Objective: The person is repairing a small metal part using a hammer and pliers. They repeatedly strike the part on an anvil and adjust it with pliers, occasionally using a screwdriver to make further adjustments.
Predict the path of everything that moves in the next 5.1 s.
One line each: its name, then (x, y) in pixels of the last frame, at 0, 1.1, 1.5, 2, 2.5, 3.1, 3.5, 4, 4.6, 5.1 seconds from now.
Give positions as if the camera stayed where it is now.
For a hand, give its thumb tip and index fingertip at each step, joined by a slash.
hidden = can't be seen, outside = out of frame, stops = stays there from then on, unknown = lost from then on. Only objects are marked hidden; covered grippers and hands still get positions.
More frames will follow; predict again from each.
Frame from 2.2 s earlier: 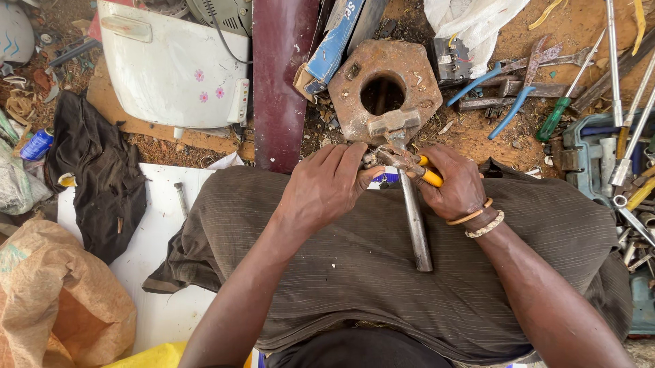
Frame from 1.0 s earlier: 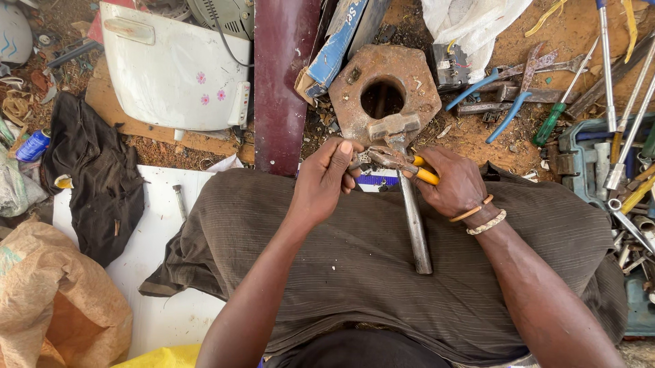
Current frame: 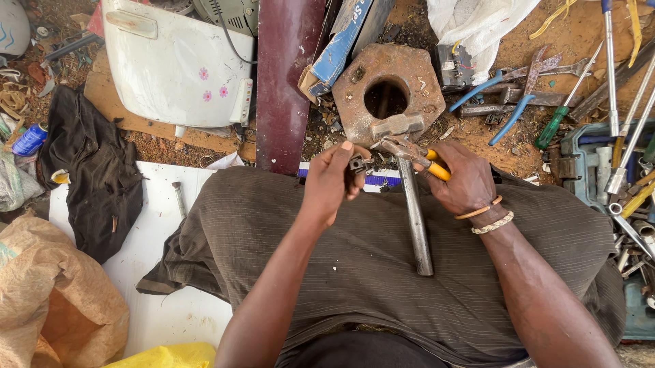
yellow-handled pliers: (420, 158) (426, 151) (405, 172) (483, 154) (504, 151) (504, 150) (456, 169) (449, 161) (452, 159) (446, 164)
small dark metal part: hidden hidden (181, 280) (444, 178) (455, 176) (448, 171) (418, 144) (408, 134) (416, 130) (414, 129)
left hand: (348, 142)/(369, 158) outside (194, 285)/(194, 263) (459, 193)/(449, 152) (468, 190)/(462, 162) (444, 181)/(434, 171) (415, 160)/(408, 153) (405, 152)/(399, 146) (417, 146)/(410, 140) (404, 138)/(400, 120)
right hand: (417, 169)/(430, 150) (410, 162)/(430, 151) (389, 180)/(405, 164) (458, 175)/(454, 161) (471, 173)/(472, 159) (476, 169)/(469, 158) (444, 180)/(445, 157) (441, 172)/(445, 145) (445, 169)/(449, 145) (434, 173)/(441, 146)

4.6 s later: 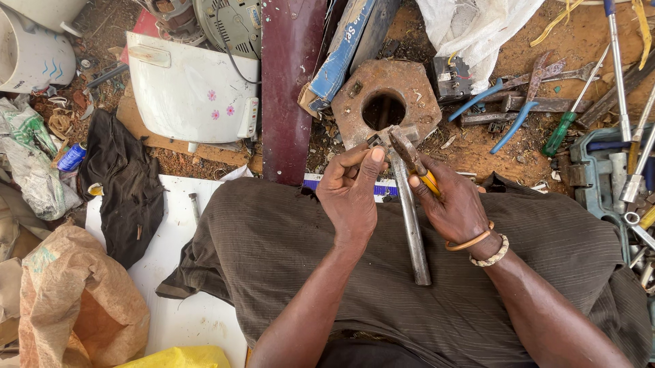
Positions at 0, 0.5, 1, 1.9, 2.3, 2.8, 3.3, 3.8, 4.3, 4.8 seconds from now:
yellow-handled pliers: (420, 170) (412, 175) (414, 181) (410, 187) (397, 206) (396, 233) (405, 187) (401, 183) (404, 188) (425, 196)
small dark metal part: (375, 143) (374, 143) (379, 155) (368, 176) (347, 212) (337, 261) (366, 168) (372, 162) (368, 172) (370, 207)
left hand: (374, 159)/(371, 153) (362, 151)/(362, 134) (368, 154)/(380, 151) (379, 188)/(356, 178) (357, 223)/(330, 222) (346, 300)/(331, 292) (356, 183)/(359, 146) (369, 178)/(361, 144) (379, 191)/(360, 164) (355, 177)/(373, 221)
right hand: (411, 180)/(418, 156) (399, 184)/(410, 158) (388, 191)/(410, 174) (399, 194)/(410, 175) (393, 206)/(399, 188) (385, 223)/(394, 205) (381, 197)/(401, 191) (377, 200)/(387, 198) (378, 191)/(391, 178) (407, 181)/(428, 166)

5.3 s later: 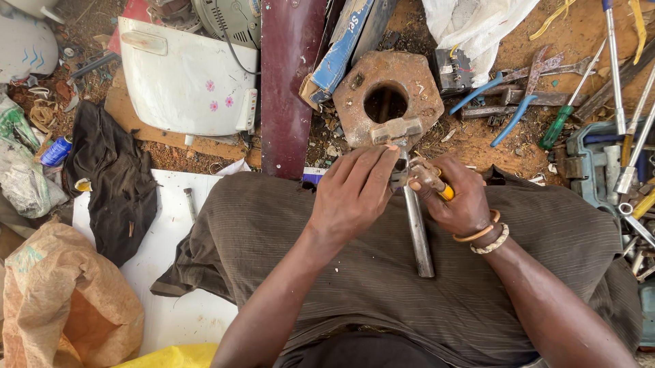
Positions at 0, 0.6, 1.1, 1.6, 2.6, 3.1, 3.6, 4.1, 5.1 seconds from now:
yellow-handled pliers: (435, 182) (442, 170) (440, 158) (433, 162) (440, 160) (427, 165) (427, 168) (438, 183) (429, 178)
small dark metal part: (399, 178) (414, 161) (391, 150) (403, 150) (406, 151) (386, 151) (385, 153) (395, 182) (390, 164)
left hand: (389, 176)/(391, 145) (400, 151)/(407, 179) (370, 140)/(396, 174) (386, 148)/(408, 172) (389, 145)/(402, 182) (408, 163)/(389, 135) (399, 164)/(381, 154) (375, 163)/(391, 193) (398, 177)/(385, 167)
right hand: (413, 183)/(427, 171) (432, 162)/(442, 150) (420, 164)/(429, 161) (416, 171)/(421, 134) (430, 164)/(431, 137) (410, 174)/(423, 160) (407, 174)/(422, 167) (423, 178)/(432, 162) (404, 180)/(416, 177)

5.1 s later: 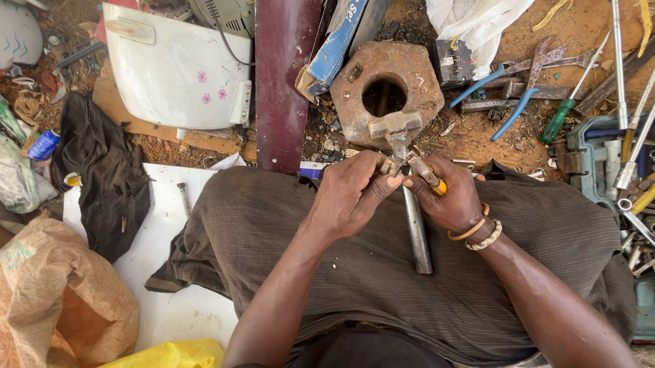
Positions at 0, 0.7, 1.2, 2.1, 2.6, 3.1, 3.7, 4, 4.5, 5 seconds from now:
yellow-handled pliers: (430, 178) (415, 176) (418, 174) (418, 174) (415, 173) (414, 172) (417, 168) (414, 169) (431, 160) (430, 157)
small dark metal part: (391, 166) (368, 163) (377, 154) (374, 166) (370, 166) (371, 162) (361, 169) (355, 185) hidden hidden
left hand: (399, 180)/(386, 169) (379, 170)/(354, 177) (371, 157)/(362, 184) (365, 160)/(378, 162) (358, 162)/(377, 165) (349, 168)/(362, 158) (366, 170)/(361, 147) (355, 159)/(364, 167) (230, 223)/(238, 225) outside
right hand: (404, 179)/(416, 176) (396, 195)/(408, 192) (398, 184)/(413, 180) (397, 179)/(417, 178) (397, 179)/(411, 176) (396, 180)/(411, 177) (400, 177)/(416, 172) (397, 177)/(411, 174) (411, 159)/(419, 148) (417, 136)/(413, 144)

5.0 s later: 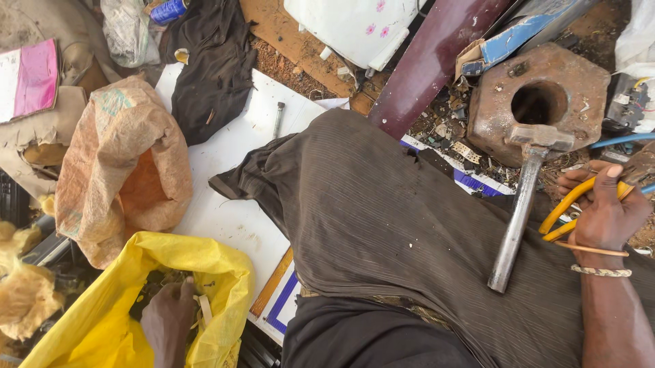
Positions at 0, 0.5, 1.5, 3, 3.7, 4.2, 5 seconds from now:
yellow-handled pliers: (606, 194) (566, 210) (570, 188) (526, 185) (559, 184) (521, 180) (521, 180)
small metal part with copper wire: hidden (458, 250) hidden hidden (484, 133) (461, 110) (492, 105)
left hand: (190, 281)/(182, 288) (456, 245)/(466, 239) outside (648, 177)/outside (489, 147)/(499, 124) (467, 121)/(464, 106) (503, 111)/(498, 97)
right hand: (609, 169)/(587, 174) (584, 196)/(562, 200) (631, 209)/(587, 199) (552, 176)/(557, 177) (573, 181)/(600, 174) (628, 199)/(618, 200) unknown

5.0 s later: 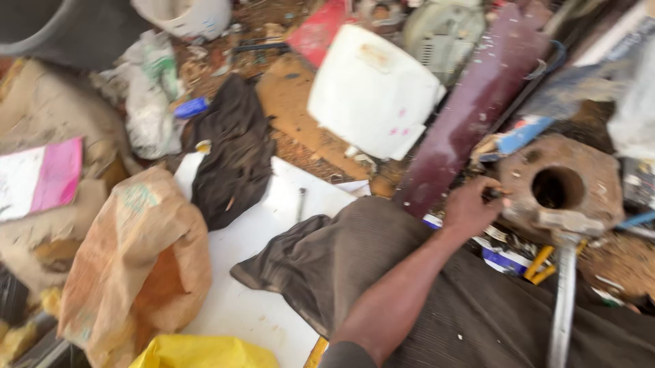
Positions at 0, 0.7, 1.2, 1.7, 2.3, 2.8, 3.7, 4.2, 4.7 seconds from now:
steel-handled hammer: (564, 291) (564, 291) (564, 291) (564, 291) (545, 304) (529, 259) (578, 262) (580, 262) (554, 262)
small metal part with copper wire: (494, 194) (499, 198) (513, 230) (516, 228) (478, 206) (483, 204) (484, 204) (484, 206) (479, 209)
left hand: (507, 201)/(498, 186) (512, 215)/(509, 190) (514, 242)/(520, 208) (506, 239)/(515, 213) (480, 212)/(476, 202) (484, 208)/(482, 199) (485, 208)/(481, 204) (487, 208)/(482, 205) (483, 213)/(479, 209)

